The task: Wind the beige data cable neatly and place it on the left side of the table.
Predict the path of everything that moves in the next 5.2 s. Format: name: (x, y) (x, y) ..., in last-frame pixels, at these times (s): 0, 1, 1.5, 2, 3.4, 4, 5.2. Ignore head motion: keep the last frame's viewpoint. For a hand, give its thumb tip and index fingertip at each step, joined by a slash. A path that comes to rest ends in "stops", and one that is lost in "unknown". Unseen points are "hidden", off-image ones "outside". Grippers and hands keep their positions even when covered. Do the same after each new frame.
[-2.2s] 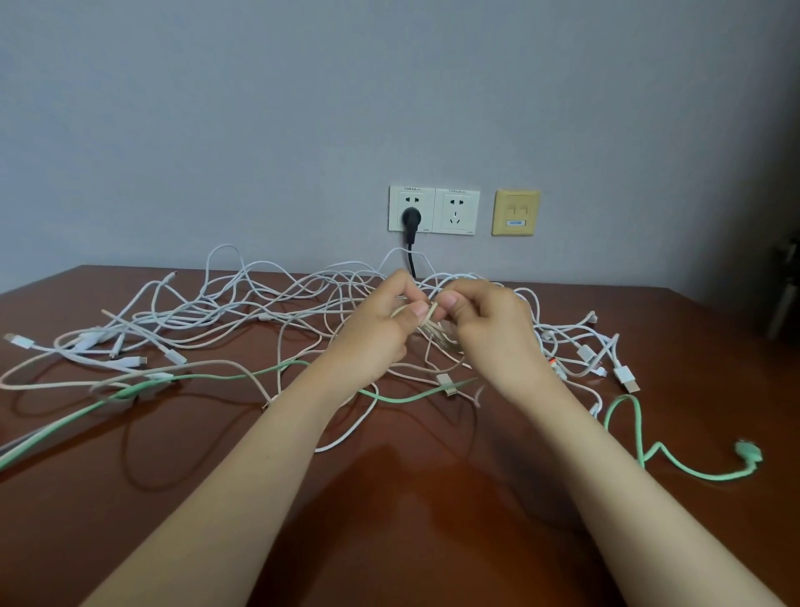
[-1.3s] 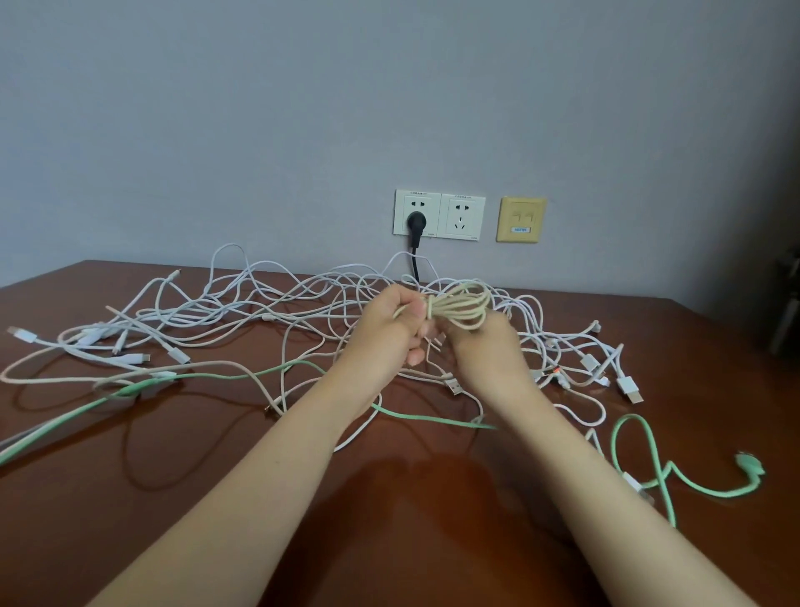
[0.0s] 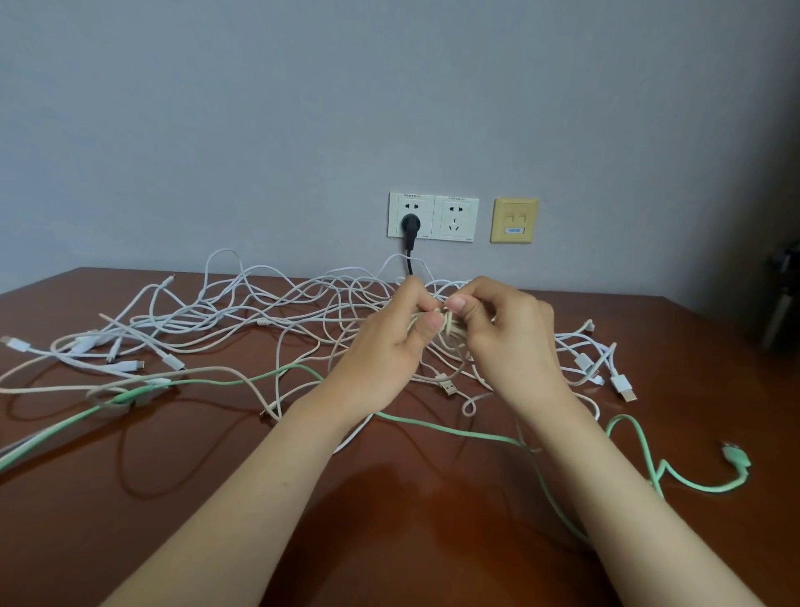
beige data cable: (448, 325) (453, 306) (431, 294) (425, 292) (433, 331) (434, 333) (426, 326)
left hand: (446, 309)/(437, 321) (438, 298)/(447, 298) (409, 303)/(431, 305) (412, 291)/(443, 271) (421, 325)/(448, 310) (424, 318)/(439, 302) (429, 316)/(410, 303)
right hand: (453, 292)/(442, 311) (453, 300)/(443, 297) (434, 297)/(425, 294) (415, 316)/(399, 296) (423, 325)/(432, 352) (431, 315)/(424, 323) (436, 315)/(433, 302)

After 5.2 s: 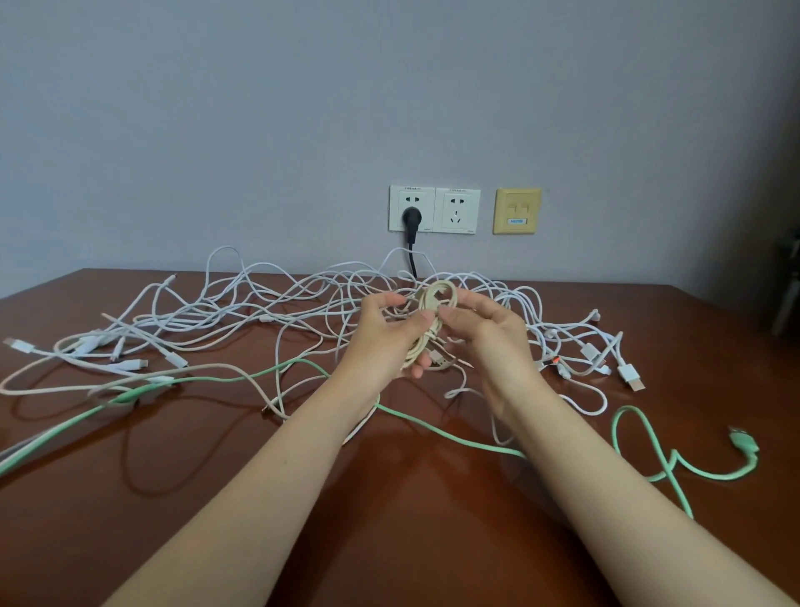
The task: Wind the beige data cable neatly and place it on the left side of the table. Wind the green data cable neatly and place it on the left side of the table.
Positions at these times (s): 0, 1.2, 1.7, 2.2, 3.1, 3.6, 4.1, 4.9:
beige data cable: (429, 319) (358, 272) (114, 265) outside outside outside stops
green data cable: (431, 429) (431, 429) (431, 429) (431, 429) (431, 429) (431, 429) (314, 445) (406, 347)
left hand: (431, 309)/(411, 296) (328, 258)/(309, 235) (70, 249)/(29, 221) outside outside (11, 417)/(16, 408) (78, 334)/(104, 330) (384, 290)/(395, 305)
right hand: (438, 308)/(435, 295) (383, 290)/(390, 276) (126, 278)/(141, 269) outside outside (83, 396)/(74, 377) (197, 331)/(210, 291) (416, 318)/(406, 353)

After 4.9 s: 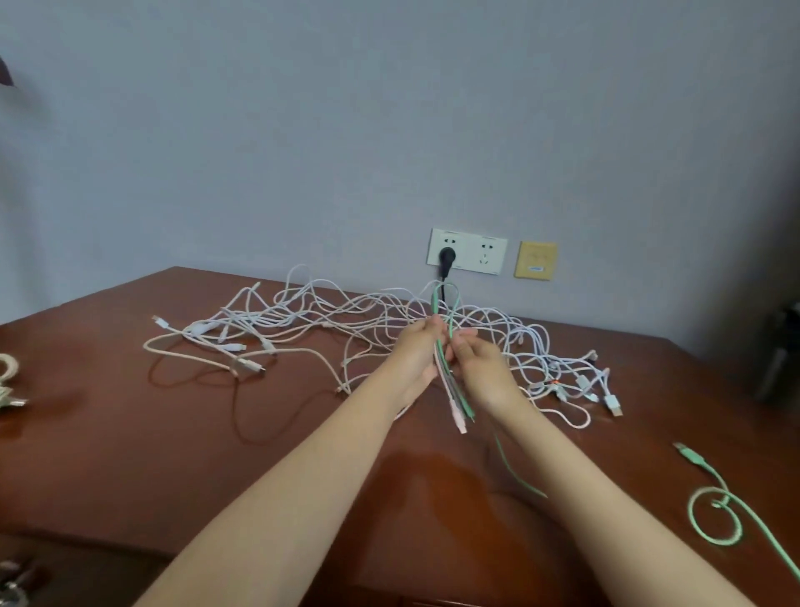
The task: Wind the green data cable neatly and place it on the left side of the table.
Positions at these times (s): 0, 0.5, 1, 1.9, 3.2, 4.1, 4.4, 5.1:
green data cable: (450, 357) (444, 361) (462, 364) (473, 372) (460, 326) (441, 338) (426, 345) (458, 369)
left hand: (438, 316)/(447, 328) (425, 334)/(438, 336) (442, 349)/(451, 353) (470, 383)/(484, 374) (456, 327)/(463, 342) (427, 306)/(441, 315) (409, 306)/(413, 314) (463, 307)/(480, 355)
right hand: (456, 338)/(449, 361) (440, 357)/(464, 383) (464, 350)/(472, 352) (481, 330)/(478, 342) (462, 341)/(461, 358) (452, 343)/(464, 369) (462, 349)/(473, 367) (464, 345)/(465, 340)

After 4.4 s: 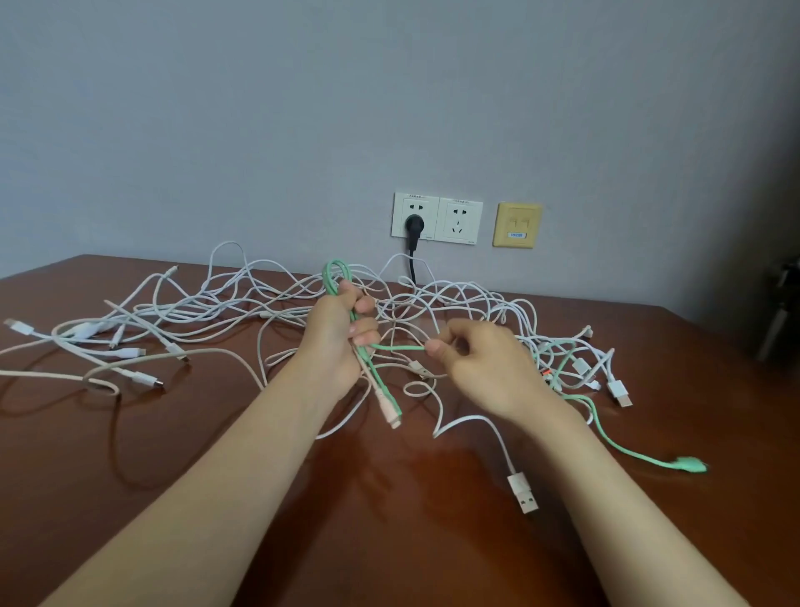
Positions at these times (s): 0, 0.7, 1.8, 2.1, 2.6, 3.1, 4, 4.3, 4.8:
green data cable: (360, 338) (413, 367) (401, 316) (430, 312) (417, 306) (429, 306) (355, 343) (419, 367) (450, 374)
left hand: (354, 282)/(357, 293) (424, 280)/(448, 344) (412, 302)/(413, 323) (440, 318)/(450, 339) (430, 304)/(440, 316) (438, 309)/(440, 326) (365, 292)/(370, 298) (429, 303)/(447, 337) (468, 392)/(470, 381)
right hand: (424, 336)/(440, 359) (426, 331)/(426, 324) (454, 319)/(440, 339) (459, 316)/(458, 344) (441, 332)/(432, 354) (431, 321)/(436, 338) (416, 347)/(427, 372) (418, 323)/(427, 331) (466, 294)/(479, 309)

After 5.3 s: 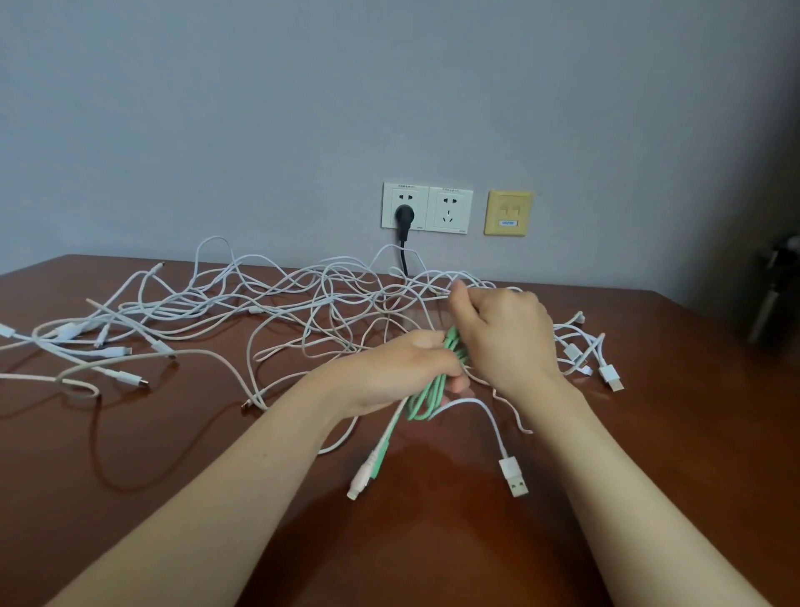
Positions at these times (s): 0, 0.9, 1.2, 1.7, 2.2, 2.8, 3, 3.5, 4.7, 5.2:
green data cable: (435, 378) (457, 367) (482, 322) (406, 296) (467, 360) (410, 277) (413, 299) (469, 353) (423, 302) (427, 292)
left hand: (454, 371)/(457, 378) (428, 369)/(423, 391) (455, 329)/(459, 354) (379, 295)/(390, 324) (427, 348)/(445, 353) (387, 280)/(381, 277) (392, 296)/(384, 295) (425, 344)/(441, 338) (413, 316)/(417, 315) (429, 296)/(426, 298)
right hand: (452, 275)/(482, 330) (454, 296)/(460, 314) (468, 319)/(458, 314) (401, 325)/(407, 337) (440, 313)/(449, 317) (418, 312)/(415, 324) (408, 326)/(426, 348) (446, 308)/(451, 317) (423, 313)/(419, 308) (437, 296)/(427, 295)

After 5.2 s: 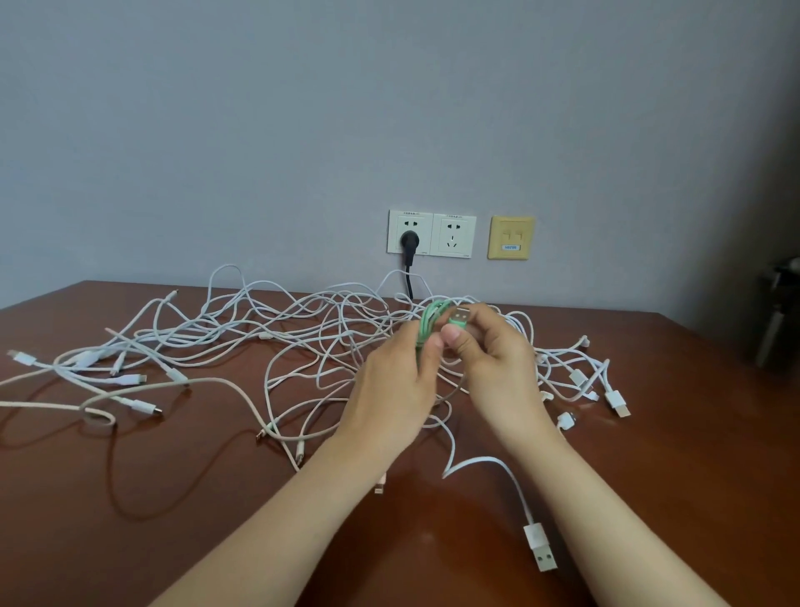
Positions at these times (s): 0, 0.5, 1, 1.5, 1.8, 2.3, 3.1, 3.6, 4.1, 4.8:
green data cable: (434, 322) (428, 326) (439, 330) (444, 339) (435, 334) (448, 333) (377, 281) (201, 233) outside outside
left hand: (436, 326)/(433, 327) (423, 323)/(437, 320) (437, 328)/(446, 298) (438, 344)/(454, 319) (427, 330)/(438, 307) (439, 327)/(453, 293) (373, 261)/(352, 196) (182, 206)/(154, 197) outside outside
right hand: (444, 326)/(434, 326) (429, 324)/(438, 330) (441, 328)/(440, 329) (439, 336)/(448, 336) (429, 332)/(411, 335) (435, 329)/(428, 340) (384, 273)/(361, 254) (220, 276)/(238, 250) outside outside

